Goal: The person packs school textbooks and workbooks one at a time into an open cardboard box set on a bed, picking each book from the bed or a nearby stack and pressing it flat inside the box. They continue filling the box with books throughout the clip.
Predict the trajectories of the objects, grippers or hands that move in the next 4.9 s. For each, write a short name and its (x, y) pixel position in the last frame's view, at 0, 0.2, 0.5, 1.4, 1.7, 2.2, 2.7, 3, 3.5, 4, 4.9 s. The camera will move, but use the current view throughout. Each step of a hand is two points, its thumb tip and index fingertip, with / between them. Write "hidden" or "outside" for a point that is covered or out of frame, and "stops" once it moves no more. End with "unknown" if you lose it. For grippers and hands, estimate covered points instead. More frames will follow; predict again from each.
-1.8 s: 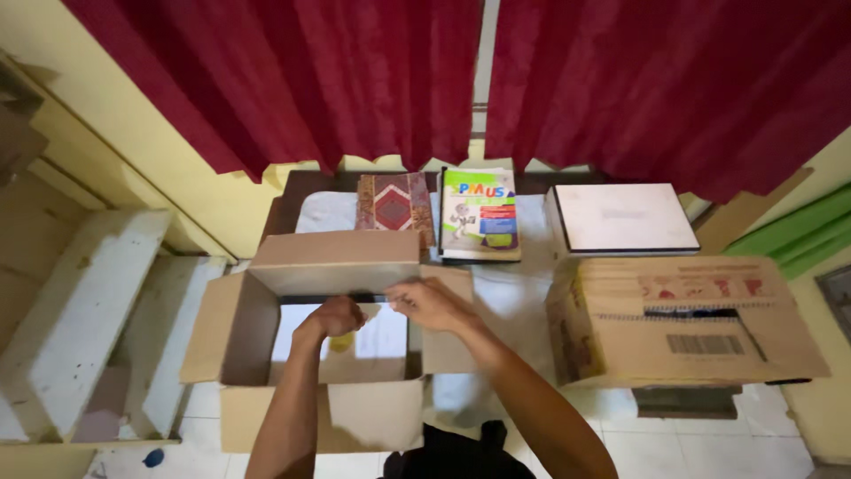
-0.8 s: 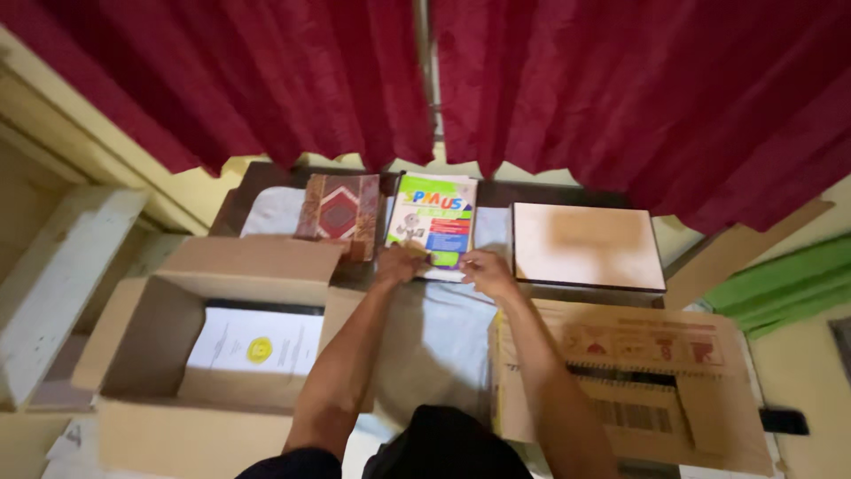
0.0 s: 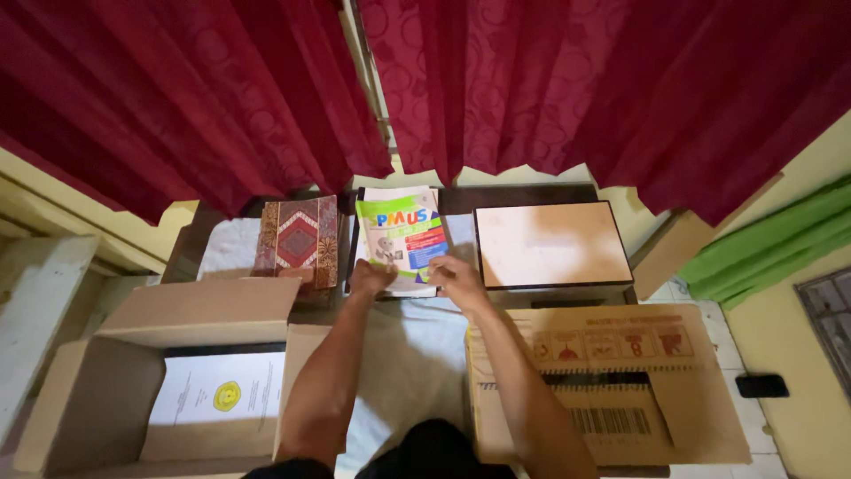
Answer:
green and white SPM US workbook: (403, 239) (407, 242) (418, 235) (464, 257) (459, 261) (375, 280) (387, 252) (456, 258) (482, 296) (484, 353) outside
left hand: (403, 262)/(373, 258) (404, 267)/(385, 257) (391, 295)/(378, 257) (413, 238)/(414, 234) (414, 239)/(425, 241) (377, 233)/(404, 237) (392, 226)/(411, 227) (383, 237)/(411, 235) (447, 303)/(445, 280) (440, 361)/(434, 323) (357, 477)/(376, 440)
right hand: (428, 272)/(427, 264) (444, 252)/(448, 243) (449, 255)/(461, 233) (528, 274)/(497, 260) (492, 271)/(474, 262) (375, 349)/(361, 318) (410, 340)/(425, 311) (508, 299)/(517, 276) (557, 321)/(551, 307) (579, 409)/(558, 379) outside

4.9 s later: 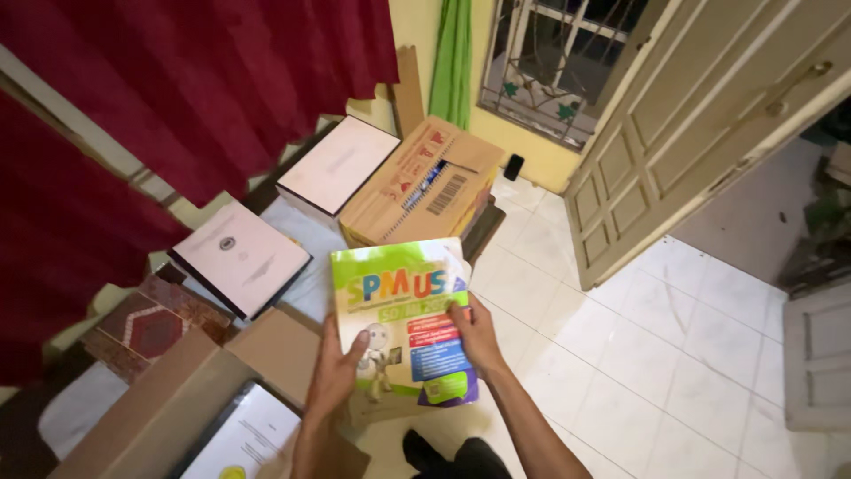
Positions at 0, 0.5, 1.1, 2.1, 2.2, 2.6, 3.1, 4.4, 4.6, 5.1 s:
green and white SPM US workbook: (404, 327) (365, 438) outside (221, 464) (226, 466) outside outside outside outside outside
left hand: (365, 335)/(355, 313) outside/(292, 432) outside (183, 450)/(185, 410) (192, 451)/(193, 411) (202, 472)/(201, 429) (197, 463)/(203, 443) outside/(232, 442) outside/(229, 444) (223, 459)/(221, 433)
right hand: (451, 306)/(442, 299) (409, 412)/(402, 399) outside (269, 441)/(291, 400) (275, 442)/(292, 404) (271, 466)/(285, 434) (272, 478)/(286, 448) outside/(281, 451) (245, 460)/(248, 429) (373, 449)/(372, 439)

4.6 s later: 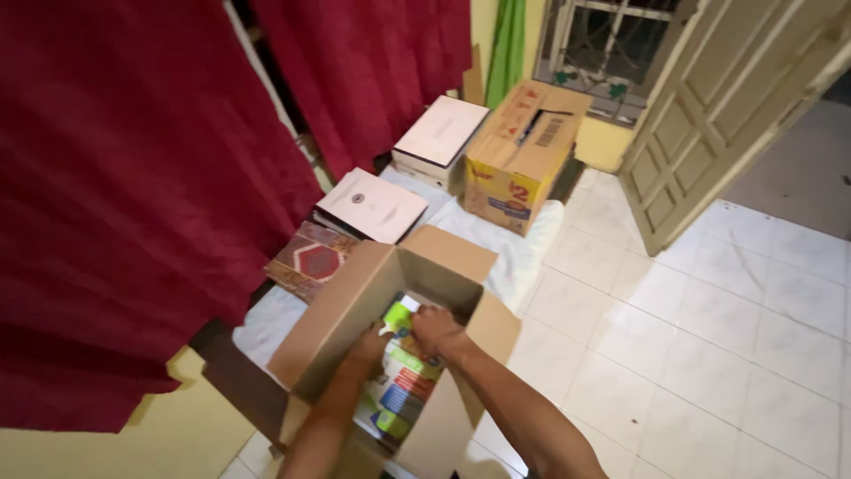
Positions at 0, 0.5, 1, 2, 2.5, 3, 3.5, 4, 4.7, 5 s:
left hand: (390, 373)/(400, 330) (413, 324)/(405, 309) (479, 327)/(471, 311) (429, 262)/(421, 259) (395, 207)/(389, 206) (392, 192)/(382, 204) (386, 217)/(365, 228) (384, 207)/(373, 207) (410, 230)/(379, 228) (401, 218)/(382, 215)
right hand: (415, 341)/(412, 321) (533, 310)/(529, 307) (574, 325)/(566, 323) (486, 235)/(479, 236) (425, 203)/(419, 203) (407, 208)/(404, 203) (408, 212)/(405, 207) (393, 207)/(391, 201) (400, 174)/(375, 165) (402, 173)/(384, 169)

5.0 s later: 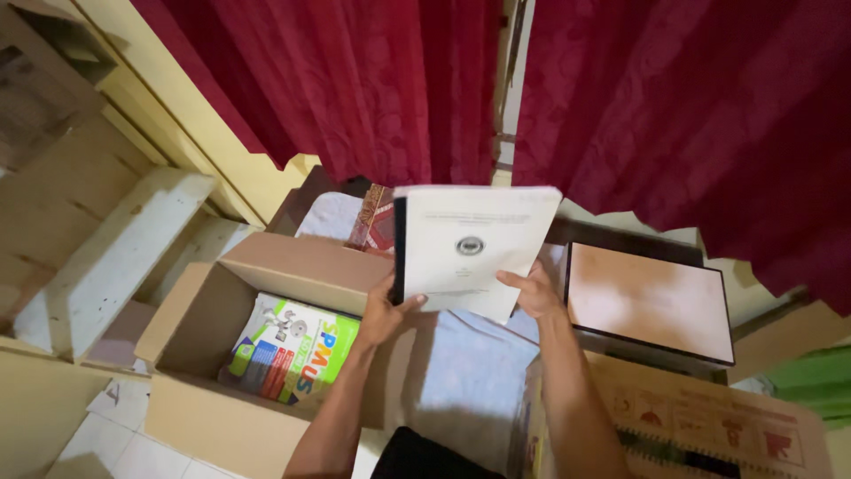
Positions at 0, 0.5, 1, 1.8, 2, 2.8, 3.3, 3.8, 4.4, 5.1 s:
white bound report with black spine, dark emblem and red back: (469, 253) (467, 309) (470, 312) (516, 223) (511, 246) (371, 302) (262, 349) (221, 398) (289, 327) (308, 345)
left hand: (424, 297)/(420, 275) (419, 307)/(422, 281) (413, 303)/(424, 283) (454, 248)/(453, 234) (453, 249)/(457, 234) (286, 355)/(297, 301) (155, 410)/(169, 371) (87, 415)/(117, 363) (211, 327)/(206, 285) (239, 346)/(247, 301)
right hand: (499, 275)/(498, 250) (505, 295)/(495, 296) (502, 307)/(491, 292) (546, 239)/(552, 218) (552, 248)/(552, 228) (419, 286)/(420, 257) (329, 352)/(336, 312) (307, 388)/(321, 347) (342, 326)/(361, 312) (352, 355)/(369, 329)

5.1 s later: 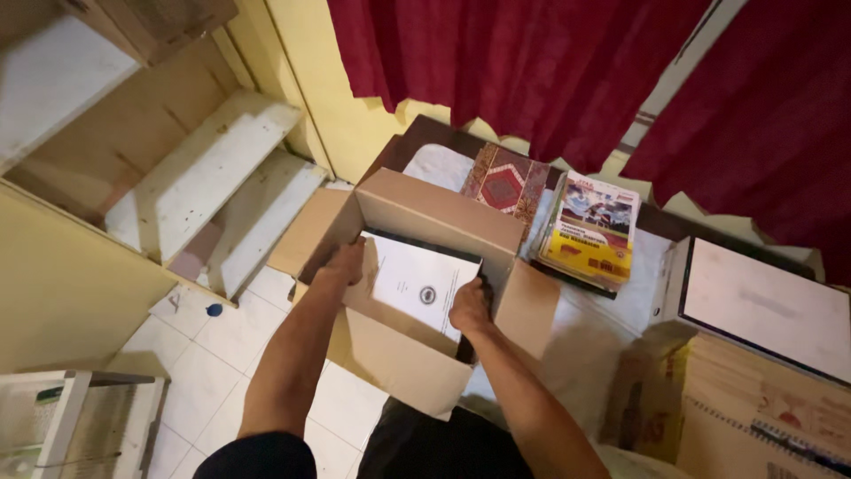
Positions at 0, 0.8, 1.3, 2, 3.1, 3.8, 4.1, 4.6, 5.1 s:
left hand: (354, 276)/(363, 235) (371, 254)/(374, 242) (369, 289)/(395, 236) (390, 269)/(381, 246) (477, 435)/(479, 418) (593, 301)/(598, 300) (594, 260)/(590, 254) (600, 261)/(572, 243) (592, 244)/(572, 238)
right hand: (460, 304)/(477, 282) (451, 297)/(452, 295) (449, 327)/(438, 259) (415, 315)/(419, 273) (558, 423)/(556, 404) (633, 294)/(631, 281) (622, 258)/(624, 248) (606, 275)/(607, 270) (609, 271)/(615, 272)

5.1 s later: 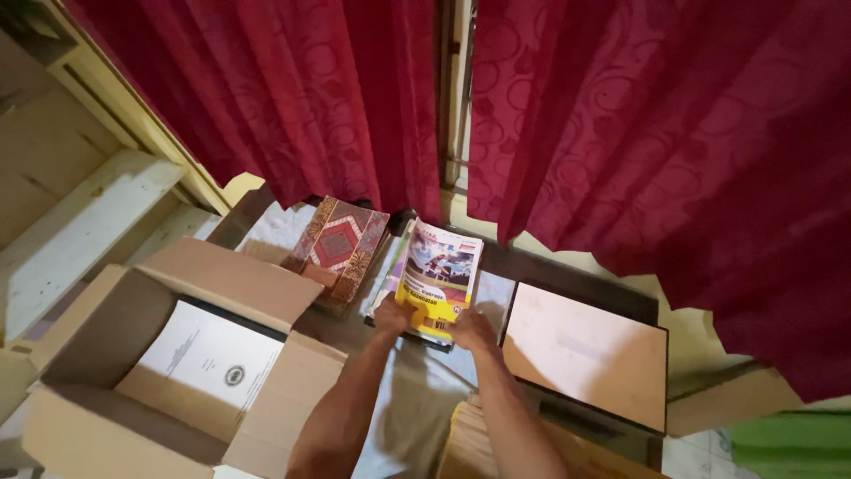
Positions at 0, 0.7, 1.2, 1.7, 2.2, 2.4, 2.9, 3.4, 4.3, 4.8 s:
yellow STAR sports textbook with hurdler cover: (437, 278) (431, 266) (411, 301) (412, 309) (419, 315) (408, 335) (401, 352) (394, 355) (410, 319) (341, 378)
left hand: (421, 297)/(405, 291) (392, 337)/(394, 322) (368, 321)/(374, 309) (369, 368)/(367, 335) (373, 385)/(377, 357) (358, 369)/(360, 338) (348, 350)/(360, 338) (322, 313)/(337, 326) (354, 383)/(362, 368) (289, 392)/(298, 364)
right hand: (443, 323)/(457, 322) (452, 287)/(450, 269) (440, 323)/(434, 307) (436, 336)/(434, 315) (444, 339)/(441, 320) (437, 347)/(433, 330) (435, 332)/(431, 312) (427, 349)/(423, 333) (412, 381)/(421, 341) (359, 422)/(373, 394)

